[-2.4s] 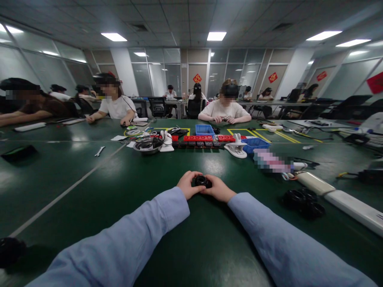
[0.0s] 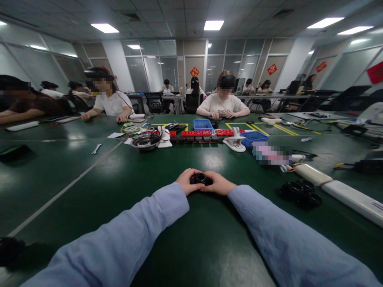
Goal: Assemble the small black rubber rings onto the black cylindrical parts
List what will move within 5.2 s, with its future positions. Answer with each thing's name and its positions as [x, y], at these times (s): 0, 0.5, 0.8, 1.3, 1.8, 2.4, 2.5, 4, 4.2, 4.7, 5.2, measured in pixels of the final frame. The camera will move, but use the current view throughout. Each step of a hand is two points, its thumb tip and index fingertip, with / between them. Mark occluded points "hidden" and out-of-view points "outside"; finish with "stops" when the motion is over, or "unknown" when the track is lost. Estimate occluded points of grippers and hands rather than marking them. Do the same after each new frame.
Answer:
left hand: [203, 186]/[202, 175] [202, 183]/[201, 173] [202, 184]/[200, 173] [203, 181]/[199, 171] [202, 184]/[200, 173] [203, 184]/[201, 173] [203, 180]/[198, 171] [204, 179]/[198, 171] [202, 181]/[200, 172] [202, 187]/[203, 176] [196, 172]/[189, 162]
right hand: [201, 190]/[199, 181] [199, 188]/[198, 175] [200, 189]/[198, 178] [199, 185]/[202, 178] [201, 189]/[198, 178] [200, 188]/[201, 179] [199, 183]/[202, 177] [201, 181]/[204, 178] [198, 188]/[198, 174] [204, 192]/[202, 184] [201, 185]/[202, 169]

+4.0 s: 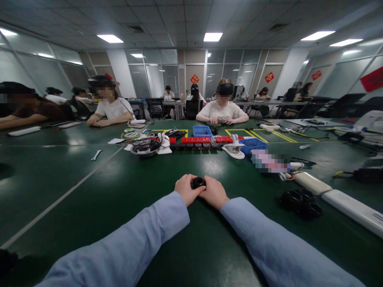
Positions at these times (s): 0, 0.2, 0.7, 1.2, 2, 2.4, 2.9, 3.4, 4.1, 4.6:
left hand: [203, 187]/[197, 179] [202, 189]/[200, 180] [201, 195]/[202, 184] [196, 179]/[189, 170] [191, 174]/[188, 177] [203, 201]/[199, 185] [198, 192]/[197, 176] [200, 191]/[201, 179] [201, 193]/[202, 179] [203, 195]/[200, 182]
right hand: [200, 189]/[203, 185] [197, 196]/[197, 181] [203, 200]/[201, 192] [200, 193]/[202, 177] [210, 174]/[211, 176] [200, 186]/[202, 173] [202, 187]/[200, 176] [203, 193]/[200, 188] [203, 195]/[197, 184] [201, 197]/[202, 188]

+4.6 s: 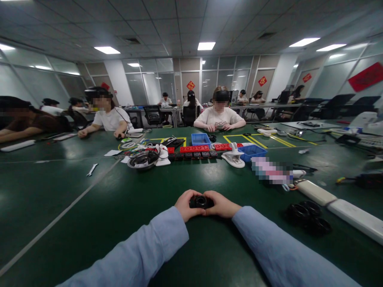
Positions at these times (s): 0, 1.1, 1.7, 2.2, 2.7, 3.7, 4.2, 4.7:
left hand: [205, 212]/[201, 197] [201, 208]/[202, 193] stops
right hand: [202, 215]/[203, 205] [200, 213]/[199, 202] [199, 209]/[203, 200] [203, 211]/[198, 200] [202, 211]/[201, 201] [202, 212]/[200, 203] [198, 212]/[196, 196] [202, 212]/[199, 202]

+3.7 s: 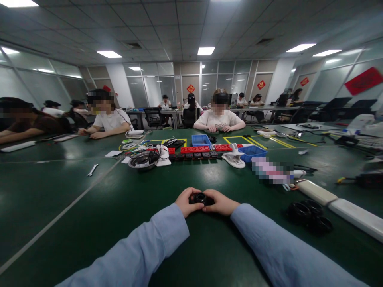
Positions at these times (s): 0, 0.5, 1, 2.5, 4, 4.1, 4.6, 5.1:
black cylindrical part: [200, 198] [199, 195] [199, 198] [198, 198] [185, 203] [176, 207] [100, 231] [56, 268]
black rubber ring: [201, 200] [200, 199] [200, 200] [199, 198] [208, 193] stops
left hand: [202, 206]/[200, 194] [201, 202]/[198, 192] [201, 205]/[199, 193] [198, 207]/[195, 196] [191, 209]/[186, 198] [181, 214]/[176, 197] [102, 236]/[101, 222] [56, 275]/[59, 254]
right hand: [203, 211]/[201, 202] [199, 211]/[197, 195] [203, 211]/[200, 202] [197, 204]/[198, 190] [205, 193]/[207, 182] [205, 194]/[206, 184] [204, 199]/[205, 188] [206, 200]/[206, 187]

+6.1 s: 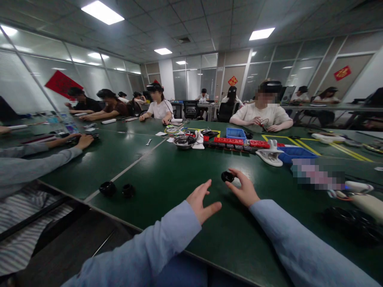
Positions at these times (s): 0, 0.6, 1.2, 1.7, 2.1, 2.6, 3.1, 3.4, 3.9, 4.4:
black rubber ring: [227, 177] [206, 193] [156, 202] [116, 186] [121, 185] [122, 181] hidden hidden hidden [109, 189]
left hand: [223, 204]/[214, 183] [214, 192]/[211, 189] [161, 204]/[164, 193] [123, 189]/[121, 175] [131, 191]/[130, 179] [132, 187]/[132, 177] [133, 186]/[133, 175] [132, 190]/[132, 179] [119, 197]/[128, 185] [118, 203]/[112, 184]
right hand: [228, 183]/[229, 170] [216, 202]/[216, 179] [222, 193]/[221, 178] [224, 190]/[224, 177] [226, 189]/[226, 178] [225, 190]/[224, 181] [223, 191]/[222, 183] [223, 192]/[222, 184] [223, 194]/[221, 186] [222, 194]/[220, 186]

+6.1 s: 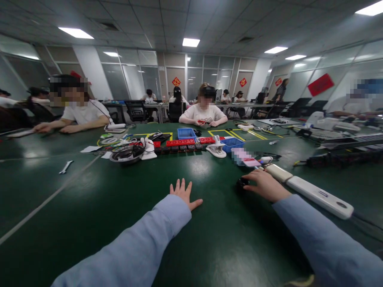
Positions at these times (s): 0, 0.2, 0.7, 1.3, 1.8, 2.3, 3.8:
black cylindrical part with ring: [244, 184] [213, 187] [179, 189] [183, 186] [185, 182] stops
left hand: [202, 200]/[191, 182] [196, 189]/[190, 178] [181, 184]/[180, 179] [184, 194]/[183, 182] [188, 188]/[185, 179] [189, 192]/[187, 182] [189, 188]/[185, 180]
right hand: [245, 186]/[241, 178] [214, 189]/[212, 180] [182, 197]/[183, 175] [185, 198]/[184, 189] [186, 191]/[185, 178] [190, 197]/[185, 188] [185, 193]/[186, 183]

